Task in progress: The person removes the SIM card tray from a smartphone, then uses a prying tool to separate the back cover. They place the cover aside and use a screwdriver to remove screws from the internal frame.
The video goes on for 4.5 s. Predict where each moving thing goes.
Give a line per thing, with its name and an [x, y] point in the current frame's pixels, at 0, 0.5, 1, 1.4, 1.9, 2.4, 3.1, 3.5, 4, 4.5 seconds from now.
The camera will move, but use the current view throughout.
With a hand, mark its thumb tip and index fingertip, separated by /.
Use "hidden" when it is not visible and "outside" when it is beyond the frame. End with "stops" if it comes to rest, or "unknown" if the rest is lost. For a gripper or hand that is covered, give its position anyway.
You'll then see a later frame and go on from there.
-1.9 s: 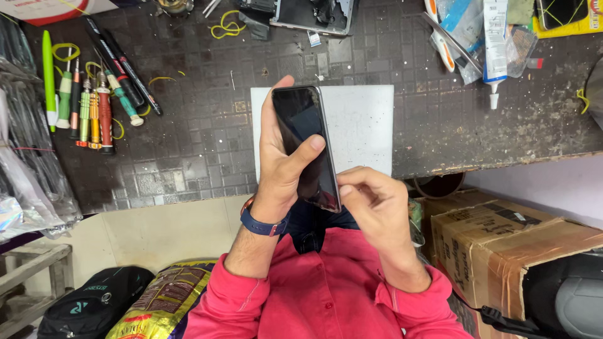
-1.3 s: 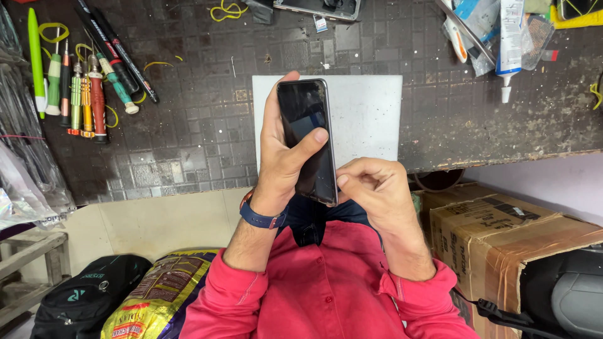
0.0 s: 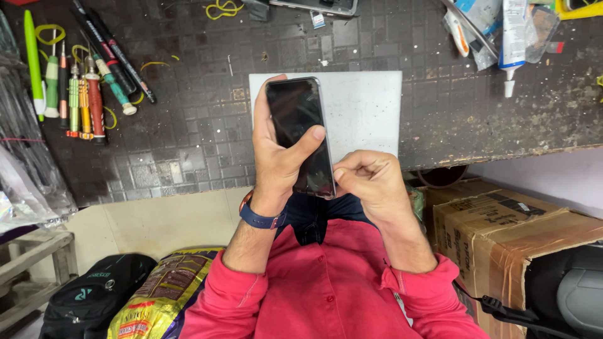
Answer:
black smartphone: [301, 137] [291, 139] [288, 143] [290, 146] [290, 144] [284, 147] [287, 154] [294, 154] [295, 155] [273, 169]
left hand: [324, 128]/[283, 76] [307, 128]/[280, 98] [310, 134]/[278, 103] [310, 135]/[281, 104] [312, 137]/[283, 102] [295, 138]/[280, 111] [306, 148]/[282, 107] [321, 149]/[292, 114] [323, 150]/[293, 113] [285, 171]/[252, 137]
right hand: [338, 172]/[337, 171] [335, 166]/[329, 164] [360, 145]/[351, 147] [358, 146]/[350, 147] [352, 151]/[346, 152] [336, 182]/[329, 179] [330, 193]/[327, 183] [337, 188]/[336, 185] [340, 169]/[338, 166] [244, 79]/[248, 58]

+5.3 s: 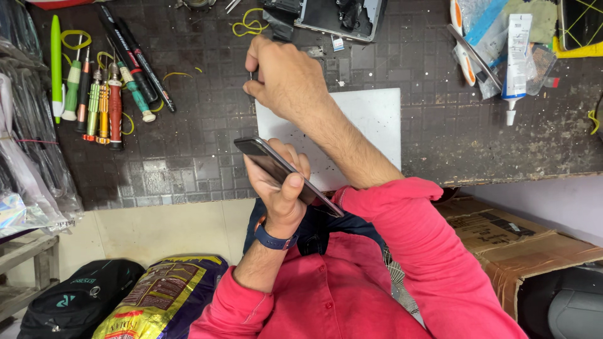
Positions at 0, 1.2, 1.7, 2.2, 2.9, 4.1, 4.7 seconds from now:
black smartphone: [288, 176] [291, 162] [291, 161] [292, 160] [293, 158] [296, 155] [296, 151]
thin metal SIM ejector pin: [251, 77] [332, 183] [331, 180] [333, 180] [332, 175] hidden [220, 61]
left hand: [299, 175]/[272, 146] [303, 156]/[273, 136] [306, 156]/[272, 133] [310, 154]/[274, 132] [312, 153]/[276, 129] [320, 147]/[278, 124] [317, 144]/[279, 122]
right hand: [248, 87]/[257, 68] [340, 179]/[350, 172] [340, 178]/[352, 173] [344, 177]/[357, 175] [340, 177]/[351, 177] [351, 99]/[364, 93] [263, 58]/[252, 43]

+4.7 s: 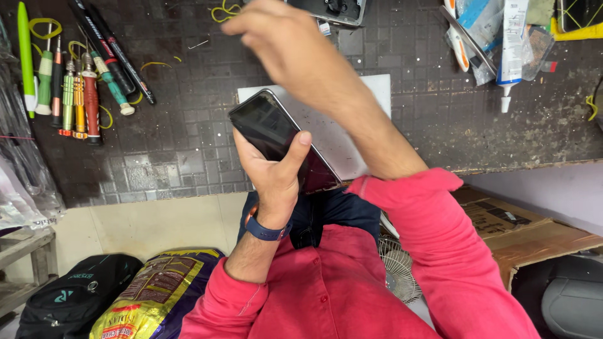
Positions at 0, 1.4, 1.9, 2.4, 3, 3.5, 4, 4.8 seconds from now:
black smartphone: [285, 141] [303, 130] [305, 128] [310, 126] stops
SIM card tray with red and white cards: hidden hidden hidden hidden [354, 149] [356, 149] [362, 136] [359, 129]
left hand: [305, 133]/[266, 110] [334, 121]/[292, 107] [335, 117]/[292, 102] [341, 115]/[294, 104] [343, 114]/[294, 103] [340, 114]/[295, 103] [339, 115]/[297, 101] [322, 111]/[300, 97]
right hand: [245, 42]/[232, 25] [348, 158]/[353, 155] [349, 148]/[351, 150] [356, 143]/[356, 145] [359, 141]/[358, 143] [363, 139]/[365, 142] [374, 125]/[375, 131] [374, 124]/[378, 124]

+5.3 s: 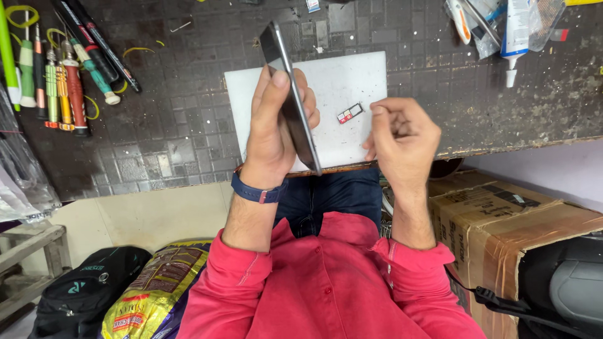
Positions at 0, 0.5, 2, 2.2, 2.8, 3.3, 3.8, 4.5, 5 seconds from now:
black smartphone: [292, 97] [303, 108] [311, 109] [315, 111] [320, 115] [327, 121] [332, 124] [334, 124] [320, 93]
left hand: [280, 72]/[291, 71] [315, 99]/[313, 64] [334, 107]/[317, 67] [336, 112]/[320, 66] [336, 114]/[323, 68] [351, 147]/[335, 88] [356, 151]/[339, 95] [349, 159]/[340, 96] [236, 90]/[310, 64]
right hand: [378, 109]/[375, 108] [330, 162]/[332, 147] [335, 146]/[334, 137] [338, 126]/[339, 116] [347, 88]/[350, 81] [360, 78]/[359, 76] [374, 94]/[368, 87] [326, 110]/[339, 82] [331, 144]/[366, 130]

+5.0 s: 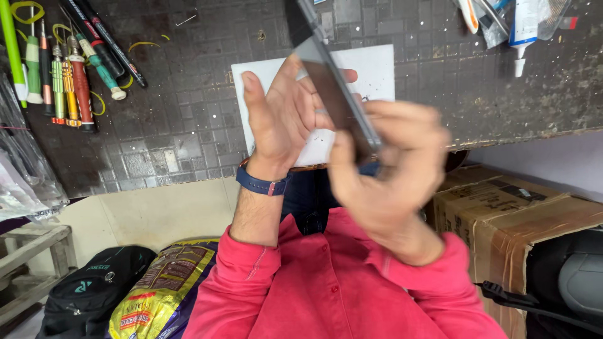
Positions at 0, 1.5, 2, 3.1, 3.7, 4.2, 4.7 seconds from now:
black smartphone: [332, 80] [297, 104] [304, 109] [309, 120] [309, 119] [316, 120] [320, 122]
left hand: [243, 78]/[318, 51] [310, 90]/[288, 41] [330, 108]/[303, 54] [330, 106]/[310, 57] [330, 105]/[311, 57] [339, 109]/[318, 53] [340, 108]/[323, 62]
right hand: [342, 133]/[380, 119] [329, 179]/[334, 157] [341, 191]/[339, 167] [341, 168]/[338, 149] [341, 153]/[342, 147] [346, 148]/[353, 150] [350, 135]/[357, 147]

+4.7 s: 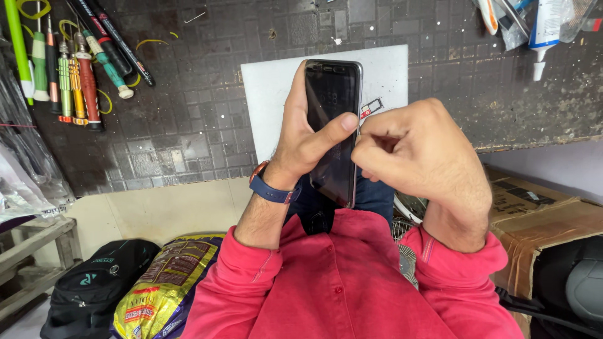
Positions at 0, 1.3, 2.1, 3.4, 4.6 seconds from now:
black smartphone: [333, 132] [337, 136] [339, 140] [381, 82] [322, 102]
left hand: [354, 120]/[337, 70] [368, 152]/[343, 90] [367, 160]/[341, 105] [313, 108]/[323, 75] [324, 79]/[308, 41]
right hand: [363, 147]/[370, 159] [379, 94]/[371, 105] [384, 99]/[376, 116] [394, 107]/[427, 84] [338, 185]/[351, 149]

